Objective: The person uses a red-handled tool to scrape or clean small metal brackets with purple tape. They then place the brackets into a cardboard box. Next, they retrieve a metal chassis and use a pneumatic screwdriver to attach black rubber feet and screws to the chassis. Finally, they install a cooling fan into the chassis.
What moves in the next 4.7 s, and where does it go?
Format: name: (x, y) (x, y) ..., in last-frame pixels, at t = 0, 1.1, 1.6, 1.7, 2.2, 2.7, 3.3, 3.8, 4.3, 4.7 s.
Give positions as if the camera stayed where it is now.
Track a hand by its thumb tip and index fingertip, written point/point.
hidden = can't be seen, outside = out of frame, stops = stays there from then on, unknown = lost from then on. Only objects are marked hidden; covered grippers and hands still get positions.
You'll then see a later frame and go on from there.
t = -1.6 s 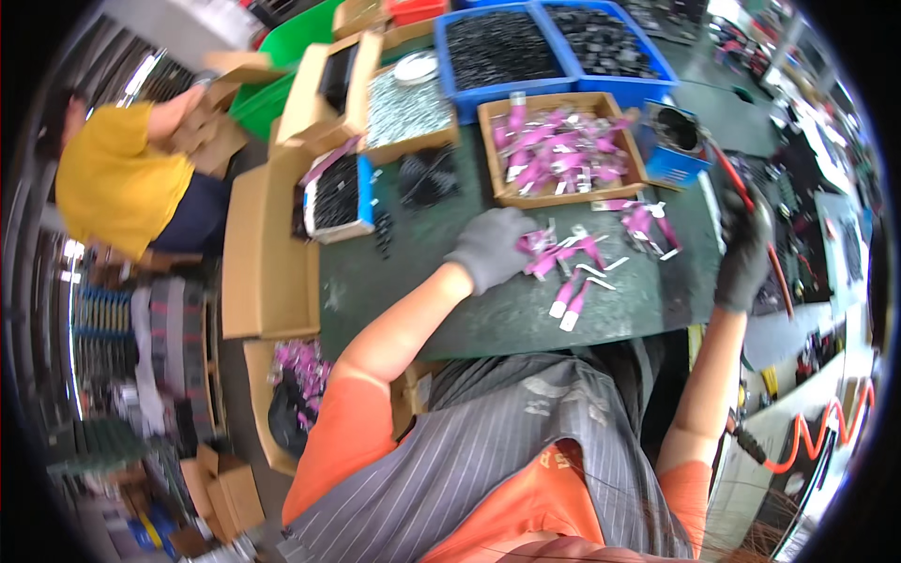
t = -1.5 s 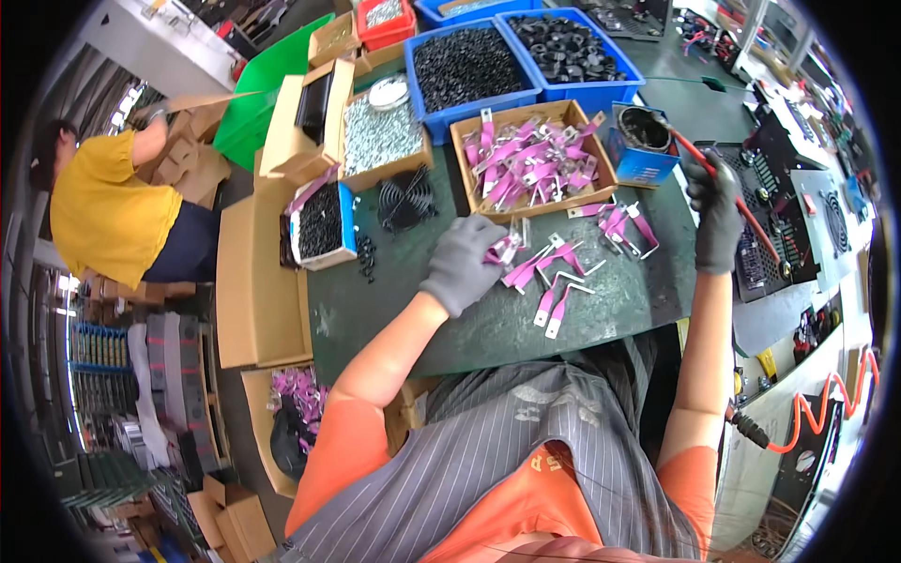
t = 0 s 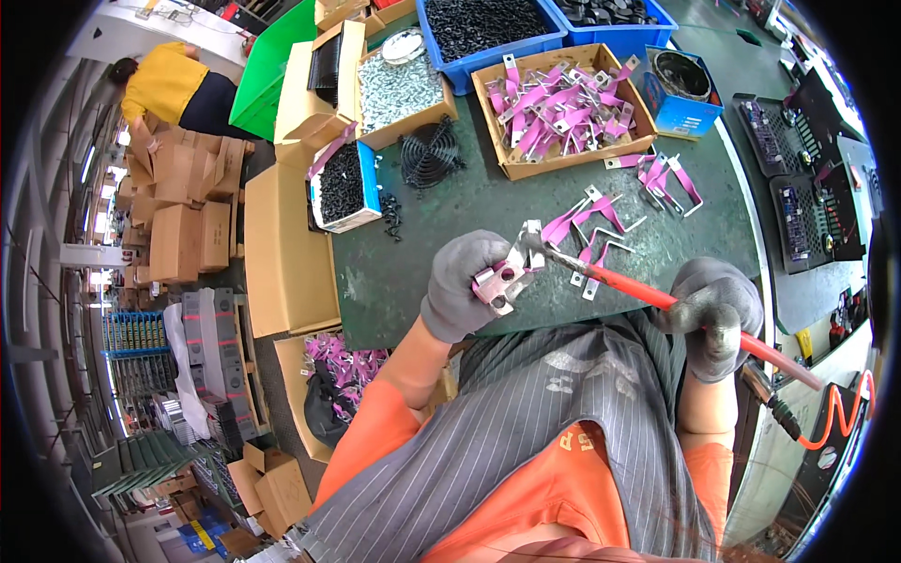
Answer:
red-handled brush: (662, 301) (706, 249) (703, 238) (703, 236) (698, 257) (677, 325) (677, 332) (674, 330) (677, 296) (690, 313)
bunch of purple-taped metal brackets: (507, 276) (561, 220) (541, 216) (526, 201) (492, 214) (522, 253) (521, 270) (514, 266) (520, 296) (523, 291)
left hand: (523, 277)/(514, 261) (545, 224)/(576, 225) (530, 217)/(544, 196) (533, 214)/(530, 183) (520, 238)/(515, 210) (532, 271)/(527, 238) (531, 286)/(528, 255) (517, 279)/(515, 245) (530, 321)/(535, 272) (532, 313)/(537, 269)
right hand: (722, 317)/(686, 322) (725, 269)/(748, 251) (730, 267)/(750, 236) (735, 258)/(744, 238) (760, 259)/(728, 260) (738, 334)/(703, 339) (741, 335)/(712, 344) (747, 339)/(711, 349) (755, 320)/(715, 324) (764, 331)/(722, 336)

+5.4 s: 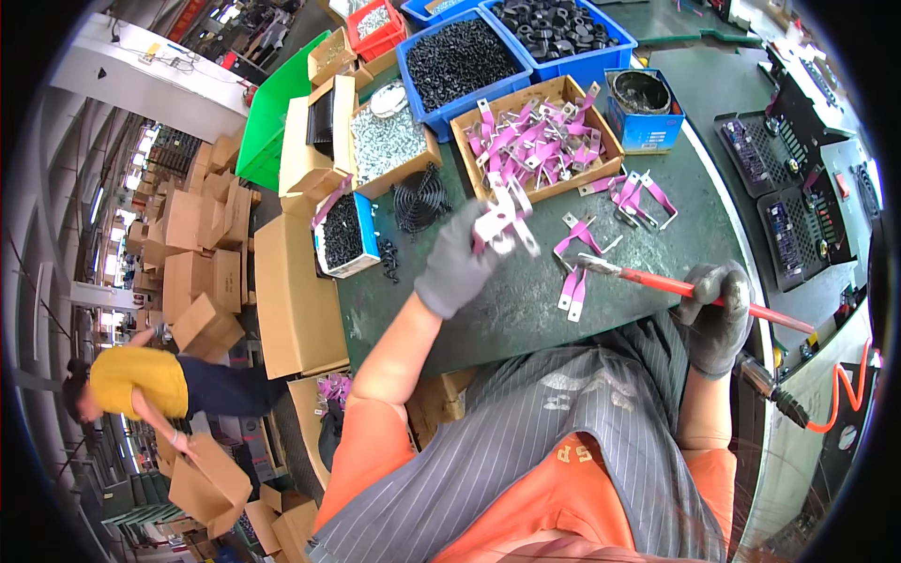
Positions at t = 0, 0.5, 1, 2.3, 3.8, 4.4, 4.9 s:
red-handled brush: (690, 290) (707, 286) (748, 190) (703, 174) (669, 277) (661, 289) (692, 263)
bunch of purple-taped metal brackets: (504, 220) (569, 118) hidden hidden hidden hidden hidden
bunch of purple-taped metal brackets: (572, 235) (572, 235) (568, 239) (508, 282) (520, 305) (512, 275) (568, 264)
left hand: (511, 237)/(501, 212) (568, 129)/(552, 100) (550, 243)/(568, 231) (511, 285)/(512, 279) (527, 318)/(519, 308) (514, 285)/(514, 272) (578, 275)/(568, 255)
right hand: (738, 279)/(704, 294) (752, 276)/(719, 286) (763, 196)/(742, 172) (745, 173)/(717, 167) (737, 252)/(709, 268) (720, 249)/(700, 274) (737, 252)/(721, 262)

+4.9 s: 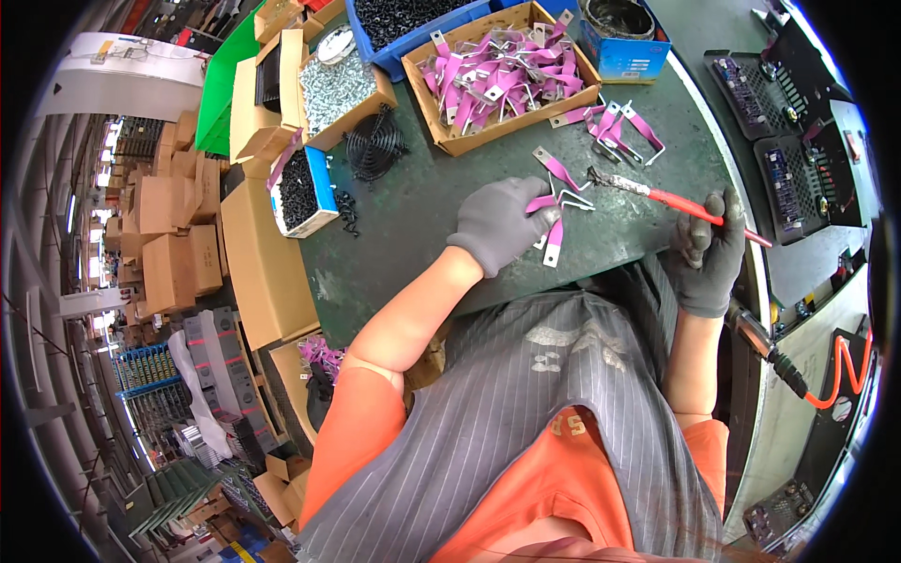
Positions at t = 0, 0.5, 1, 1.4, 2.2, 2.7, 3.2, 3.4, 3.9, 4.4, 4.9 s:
red-handled brush: (683, 205) (683, 232) (672, 282) (699, 258) (681, 301) (682, 325) (711, 268) (718, 254) (686, 276) (690, 294) (719, 246)
bunch of purple-taped metal brackets: (542, 204) (501, 172) (497, 200) (509, 217) (511, 211) (510, 216) (537, 174) (562, 182) (532, 227) (523, 228) (470, 95)
left hand: (553, 216)/(541, 194) (509, 184)/(508, 167) (505, 213)/(504, 195) (524, 226)/(524, 203) (519, 218)/(523, 190) (523, 229)/(513, 194) (542, 183)/(546, 149) (554, 184)/(566, 166) (510, 236)/(540, 212) (517, 232)/(531, 212) (484, 114)/(468, 63)
right hand: (734, 197)/(717, 207) (752, 222)/(723, 231) (741, 310)/(705, 310) (774, 272)/(732, 273) (739, 350)/(697, 331) (752, 369)/(705, 348) (771, 284)/(733, 287) (770, 269)/(733, 266) (723, 309)/(690, 304) (731, 328)/(696, 318) (765, 272)/(736, 265)

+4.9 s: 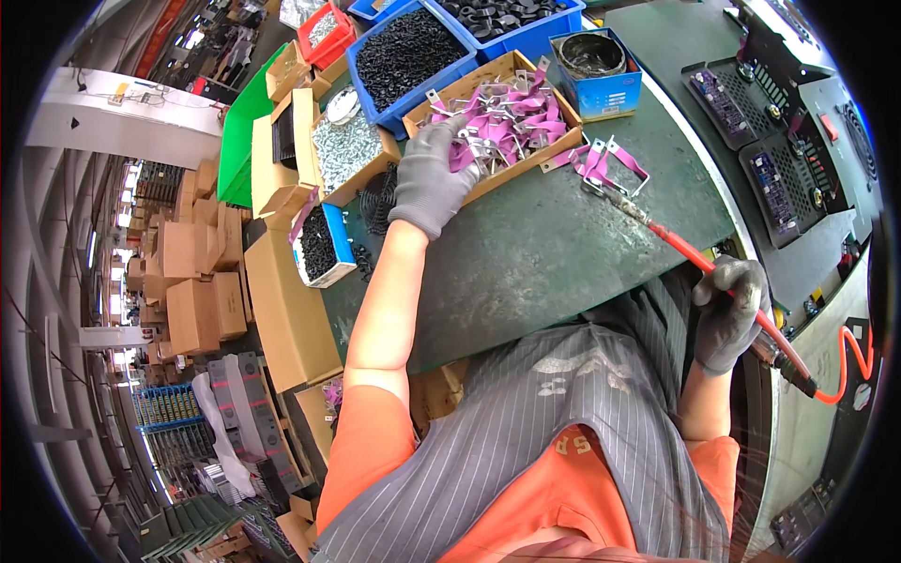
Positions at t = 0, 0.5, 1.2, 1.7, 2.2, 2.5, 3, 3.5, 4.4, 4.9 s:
red-handled brush: (704, 265) (728, 262) (734, 259) (731, 159) (666, 85) (679, 128) (652, 297) (667, 316) (738, 250) (729, 256)
bunch of purple-taped metal brackets: (562, 159) (562, 159) (562, 159) (579, 139) (562, 209) (510, 246) (525, 274) (532, 278) (565, 195) (545, 195)
left hand: (480, 166)/(462, 119) (469, 159)/(452, 112) (599, 195)/(583, 157) (569, 171)/(565, 149) (555, 217)/(550, 205) (506, 261)/(516, 253) (526, 292)/(520, 279) (530, 296)/(525, 284) (559, 200)/(556, 180) (543, 205)/(533, 181)
right hand: (751, 282)/(724, 280) (768, 268)/(738, 265) (773, 268)/(741, 263) (746, 156)/(723, 139) (656, 68)/(633, 66) (723, 130)/(684, 122) (723, 318)/(673, 323) (747, 326)/(693, 332) (792, 274)/(761, 262) (773, 263)/(741, 252)

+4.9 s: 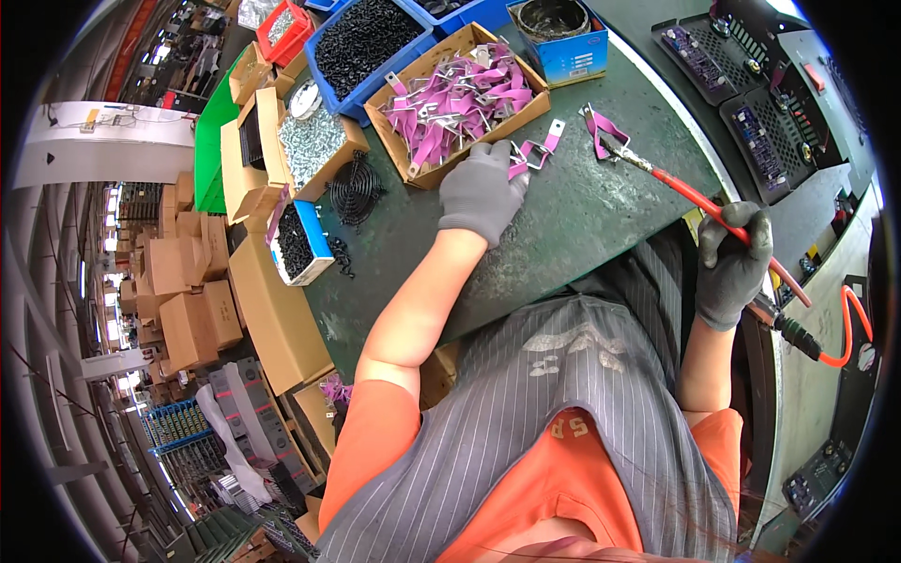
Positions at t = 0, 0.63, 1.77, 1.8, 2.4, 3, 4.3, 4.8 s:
red-handled brush: (718, 214) (678, 213) (641, 307) (637, 302) (666, 269) (679, 217) (654, 263) (671, 270)
bunch of purple-taped metal brackets: (518, 165) (467, 204) (465, 232) (465, 232) (466, 197) (509, 183) (488, 254) (478, 256)
left hand: (518, 175)/(504, 152) (469, 211)/(461, 191) (477, 240)/(475, 230) (478, 240)/(474, 229) (477, 206)/(472, 193) (509, 194)/(514, 164) (494, 272)/(506, 256) (484, 274)/(495, 258)
right hand: (766, 220)/(731, 210) (733, 212)/(694, 214) (719, 329)/(673, 331) (725, 324)/(677, 328) (731, 270)/(688, 293) (733, 213)/(698, 219) (705, 276)/(686, 264) (705, 279)/(689, 267)

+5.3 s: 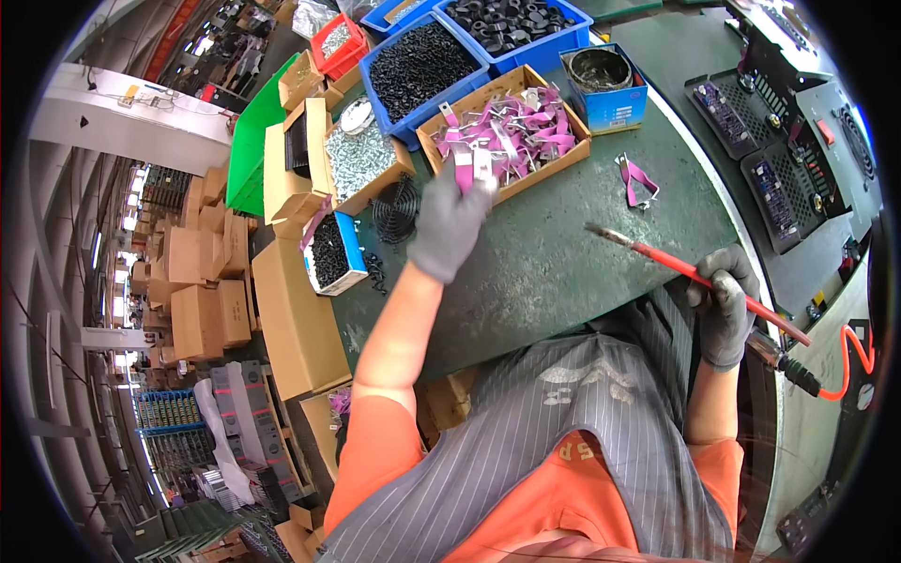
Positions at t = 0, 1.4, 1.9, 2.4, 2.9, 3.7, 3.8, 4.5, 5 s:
red-handled brush: (697, 273) (736, 259) (716, 276) (682, 297) (677, 312) (639, 288) (641, 290) (656, 303) (666, 295)
pair of purple-taped metal brackets: (636, 182) (638, 201) (565, 199) (530, 256) (511, 270) (528, 329) stops
left hand: (488, 177)/(489, 167) (621, 209)/(628, 195) (568, 221)/(579, 213) (541, 268)/(547, 254) (525, 273)/(530, 265) (530, 339)/(533, 340) stops
right hand: (721, 276)/(708, 269) (751, 262)/(738, 250) (777, 287)/(741, 284) (748, 267)/(709, 301) (742, 284)/(707, 312) (719, 267)/(683, 290) (711, 265)/(680, 291) (719, 296)/(696, 314) (725, 281)/(699, 301)

